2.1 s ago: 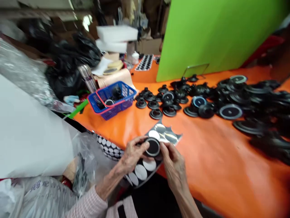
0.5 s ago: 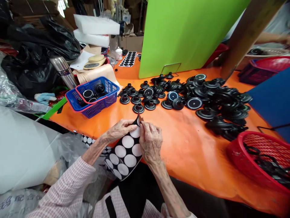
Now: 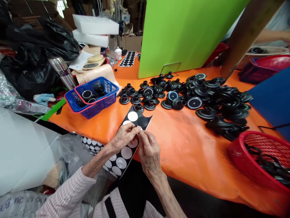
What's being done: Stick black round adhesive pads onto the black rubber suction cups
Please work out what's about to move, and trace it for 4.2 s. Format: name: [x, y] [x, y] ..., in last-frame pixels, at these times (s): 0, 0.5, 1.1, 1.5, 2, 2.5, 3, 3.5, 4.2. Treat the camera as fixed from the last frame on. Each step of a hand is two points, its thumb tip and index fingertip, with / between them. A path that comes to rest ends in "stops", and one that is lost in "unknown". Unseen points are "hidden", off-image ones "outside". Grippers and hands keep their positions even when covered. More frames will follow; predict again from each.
sheet of round adhesive pads: [126, 148] [127, 134] [127, 134] [127, 134] [127, 134] [127, 134] [127, 134] [127, 134] [129, 133]
black rubber suction cup: [138, 108] [140, 107] [137, 123] [138, 143] [139, 146] [138, 144] [137, 142] [137, 144] [133, 139]
black round adhesive pad: [140, 130] [157, 125] [159, 146] [148, 146] [141, 146] [139, 144] [137, 142] [137, 143] [133, 139]
left hand: [139, 130]/[136, 135] [138, 105]/[139, 101] [136, 114]/[139, 119] [139, 145]/[139, 134] [139, 151]/[143, 138] [138, 150]/[143, 138] [136, 145]/[141, 135] [137, 142]/[138, 136] [131, 138]/[136, 133]
right hand: [143, 136]/[137, 131] [162, 128]/[160, 132] [167, 147]/[170, 141] [156, 147]/[154, 152] [150, 146]/[147, 151] [147, 144]/[145, 149] [144, 143]/[144, 147] [143, 144]/[143, 147] [141, 121]/[144, 125]

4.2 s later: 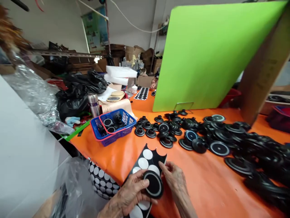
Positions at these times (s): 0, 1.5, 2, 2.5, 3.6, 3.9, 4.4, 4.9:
sheet of round adhesive pads: [144, 173] [147, 214] [150, 188] [162, 195] [151, 190] [181, 202] stops
black rubber suction cup: [166, 142] [166, 142] [166, 142] [166, 142] [166, 142] [168, 141] [184, 139] [209, 154]
black round adhesive pad: hidden [165, 201] [166, 183] [186, 184] [187, 180] [186, 184] [201, 191] [231, 176]
clear plastic bag: [75, 188] [75, 188] [75, 188] [75, 188] [75, 188] [102, 183] [144, 175] [183, 167]
left hand: [151, 182]/[155, 176] [164, 184]/[160, 184] [166, 144]/[161, 142] unknown
right hand: [160, 161]/[163, 166] [181, 191]/[174, 188] [173, 183]/[172, 196] [194, 195]/[185, 188] [194, 184]/[190, 190] [194, 189]/[188, 191] [213, 198]/[208, 201] [246, 181]/[243, 186]

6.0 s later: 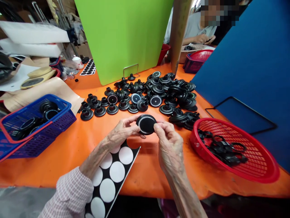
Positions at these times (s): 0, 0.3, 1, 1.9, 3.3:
sheet of round adhesive pads: [110, 179] [110, 179] [110, 179] [110, 179] [93, 189]
black rubber suction cup: [146, 124] [146, 124] [146, 123] [144, 123] outside
left hand: [145, 128]/[150, 116] [146, 127]/[150, 116] [145, 127]/[150, 115] [144, 124]/[146, 116] [13, 113]/[9, 99]
right hand: [156, 124]/[152, 128] [155, 124]/[152, 127] [154, 124]/[152, 129] [152, 124]/[151, 128] [122, 157]/[134, 144]

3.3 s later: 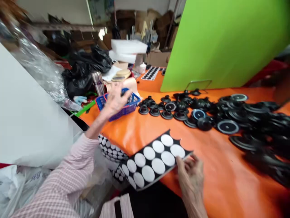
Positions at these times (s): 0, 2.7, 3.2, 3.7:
clear plastic bag: hidden hidden [89, 155] [89, 165]

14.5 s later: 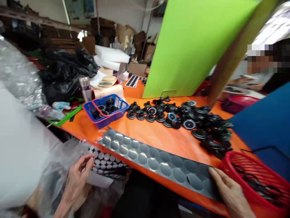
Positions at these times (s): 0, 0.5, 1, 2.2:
sheet of round adhesive pads: [156, 163] [159, 158] [165, 159] [165, 159]
black rubber suction cup: [176, 124] [176, 124] [176, 124] [169, 132]
right hand: [210, 169]/[209, 171] [221, 171]/[217, 168] [193, 147]/[190, 141] [183, 124]/[178, 125]

